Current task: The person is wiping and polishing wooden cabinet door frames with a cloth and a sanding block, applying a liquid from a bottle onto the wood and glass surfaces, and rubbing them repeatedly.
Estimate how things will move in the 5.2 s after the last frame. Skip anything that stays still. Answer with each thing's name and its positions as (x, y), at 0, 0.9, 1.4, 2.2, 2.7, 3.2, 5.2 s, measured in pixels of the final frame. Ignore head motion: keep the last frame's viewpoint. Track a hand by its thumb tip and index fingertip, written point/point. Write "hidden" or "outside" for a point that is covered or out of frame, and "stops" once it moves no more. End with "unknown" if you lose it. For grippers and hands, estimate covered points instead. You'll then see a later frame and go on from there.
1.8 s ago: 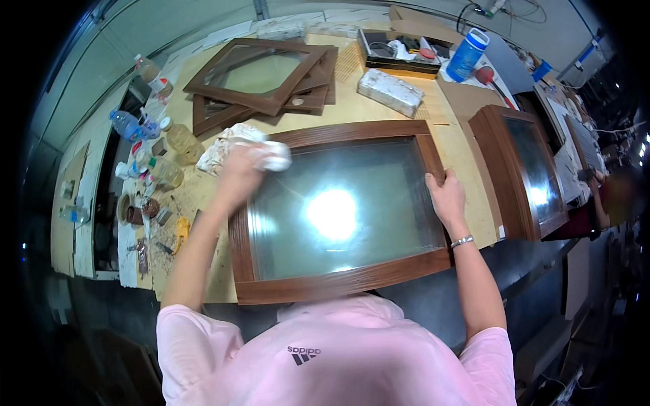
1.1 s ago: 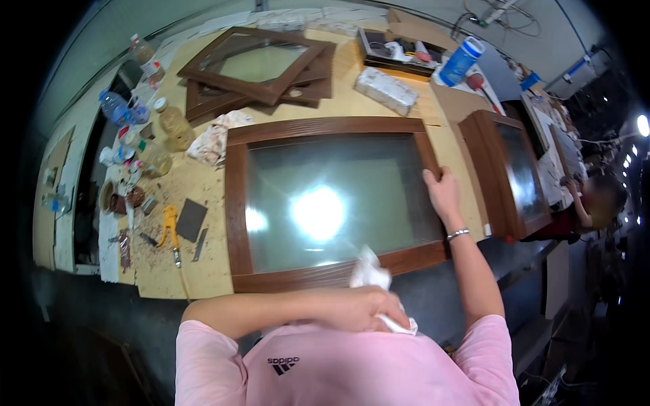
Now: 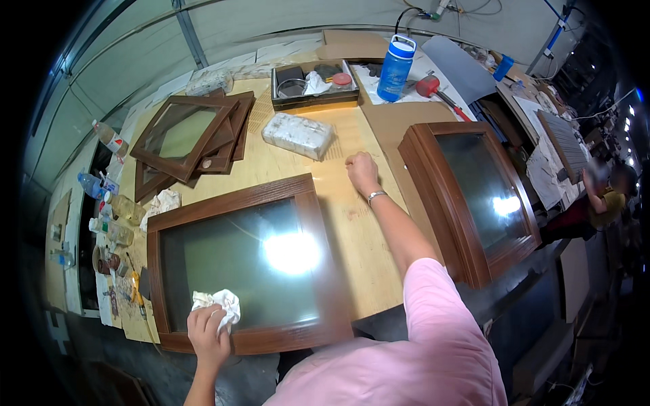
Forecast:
white wrapped brick: (298, 135) (298, 135) (298, 135) (298, 135) (298, 135) (298, 135) (282, 134)
right hand: (349, 166)/(348, 167) (343, 163)/(346, 160) (343, 166)/(344, 156) (345, 158)/(346, 161) (344, 166)/(344, 161) (341, 159)/(343, 158) (294, 160)/(304, 131)

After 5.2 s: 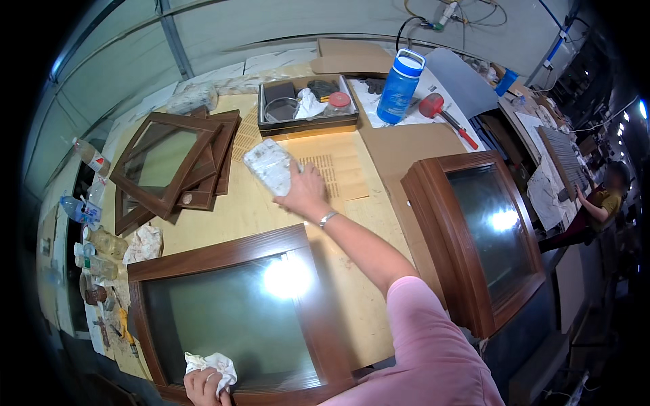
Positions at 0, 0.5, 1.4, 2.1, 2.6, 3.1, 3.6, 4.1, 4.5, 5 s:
white wiping cloth: (213, 367) (210, 365) (213, 383) stops
yellow sticker sheet: (331, 175) (316, 169) (386, 222) (153, 348) (171, 367) (187, 379) (209, 382) (210, 379) (211, 376) (208, 375)
left hand: (223, 390)/(219, 378) (222, 383)/(216, 367) (227, 375)/(190, 324) (156, 353)/(124, 305) (159, 354)/(149, 345) (179, 369)/(170, 361) (188, 361)/(178, 354) (186, 351)/(179, 358) (191, 358)/(177, 348) (185, 353)/(184, 349)
right hand: (284, 196)/(296, 161) (324, 170)/(322, 152) (408, 192)/(397, 133) (181, 369)/(170, 338) (187, 378)/(171, 362) (202, 377)/(196, 370) (214, 370)/(215, 366) (215, 361)/(217, 359) (215, 359)/(219, 357) (205, 366)/(212, 364)

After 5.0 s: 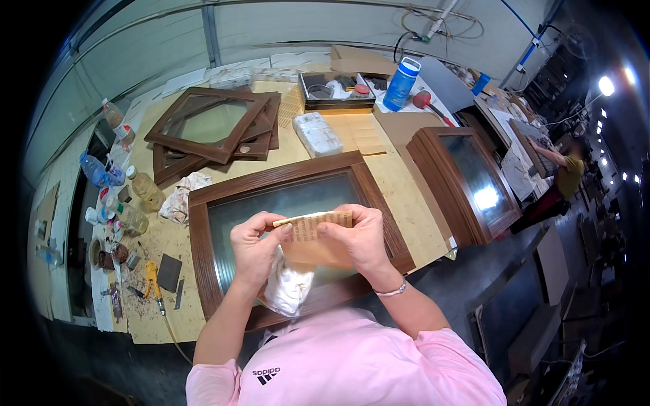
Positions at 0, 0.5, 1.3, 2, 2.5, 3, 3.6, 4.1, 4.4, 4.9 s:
yellow sticker sheet: (316, 238) (318, 240) (320, 242) (322, 251) (322, 252) (320, 253) (325, 249) (338, 256) (340, 257) (334, 262)
left hand: (290, 226)/(288, 224) (299, 234)/(297, 223) (296, 230)/(302, 219) (299, 234)/(304, 224) (299, 241)/(304, 234) (302, 236)/(298, 227) (258, 233)/(253, 230) (215, 231)/(210, 223) (213, 218)/(209, 211) (210, 218)/(205, 201)
right hand: (317, 226)/(323, 224) (319, 228)/(323, 230) (320, 227)/(323, 226) (319, 225)/(320, 230) (321, 226)/(322, 229) (320, 229)/(323, 232) (330, 225)/(333, 227) (345, 232)/(347, 232) (346, 234)/(349, 235) (340, 239)/(343, 239)

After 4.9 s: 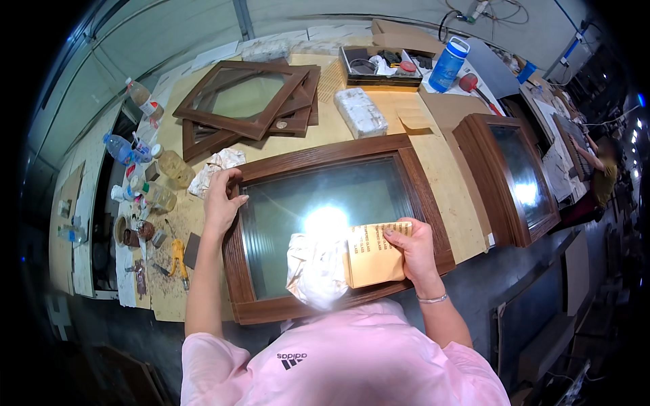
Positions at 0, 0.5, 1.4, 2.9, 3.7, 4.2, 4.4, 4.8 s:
white wiping cloth: (317, 269) (317, 269) (317, 269) (230, 253) (214, 269) (345, 182) (448, 128) (481, 114)
wooden cabinet door with glass pane: (331, 225) (331, 225) (331, 225) (343, 222) (357, 177) (479, 191) (511, 187) (521, 179)
yellow sticker sheet: (378, 254) (382, 245) (484, 200) (438, 173) stops
left hand: (247, 195)/(242, 178) (246, 197)/(244, 184) (244, 203)/(243, 198) (240, 231)/(232, 224) (216, 239)/(213, 231) (358, 166)/(354, 160) (453, 125)/(448, 123) (486, 117)/(479, 109)
right hand: (387, 229)/(390, 230) (389, 224)/(392, 218) (495, 206)/(501, 198) (435, 201)/(434, 193) (476, 184)/(473, 194) (535, 221)/(530, 218) (546, 229)/(542, 227) (544, 228)/(541, 228)

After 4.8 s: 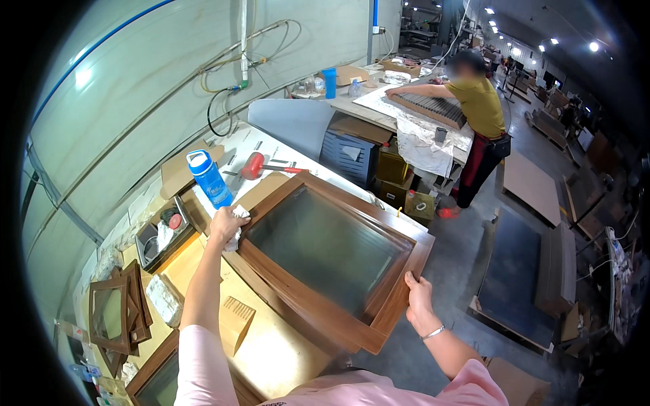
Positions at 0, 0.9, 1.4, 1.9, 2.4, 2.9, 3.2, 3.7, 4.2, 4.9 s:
white wiping cloth: (236, 227) (191, 400) outside outside outside outside outside outside outside outside
wooden cabinet door with glass pane: (327, 254) (262, 306) stops
left hand: (247, 221)/(240, 215) (190, 393)/(183, 390) unknown
right hand: (407, 271)/(403, 274) outside unknown

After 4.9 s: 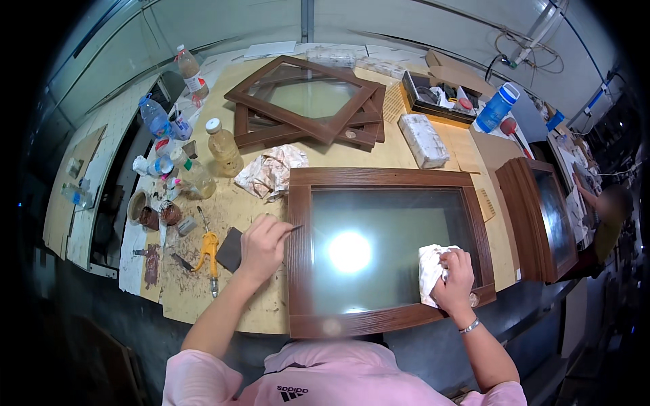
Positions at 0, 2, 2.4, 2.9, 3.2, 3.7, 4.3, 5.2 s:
white wiping cloth: (435, 272) (433, 272) (435, 274) (435, 274) (439, 273) (419, 277) (416, 274) (298, 269)
thin metal blade: (294, 228) (253, 263) stops
small gray sanding block: (186, 226) (316, 215) (309, 197) (275, 191) (280, 284) (296, 360) (479, 275) (448, 272)
left hand: (289, 240)/(292, 236) (307, 219)/(306, 204) (299, 206)/(297, 193) (273, 205)/(274, 190) (281, 294)/(282, 275) (302, 357)/(296, 339) (416, 295)/(424, 262) (292, 273)/(286, 259)
right hand: (443, 271)/(444, 261) (441, 272)/(444, 261) (443, 273)/(444, 262) (443, 272)/(444, 260) (446, 271)/(447, 259) (423, 279)/(420, 259) (469, 269)/(475, 257) (447, 276)/(452, 273)

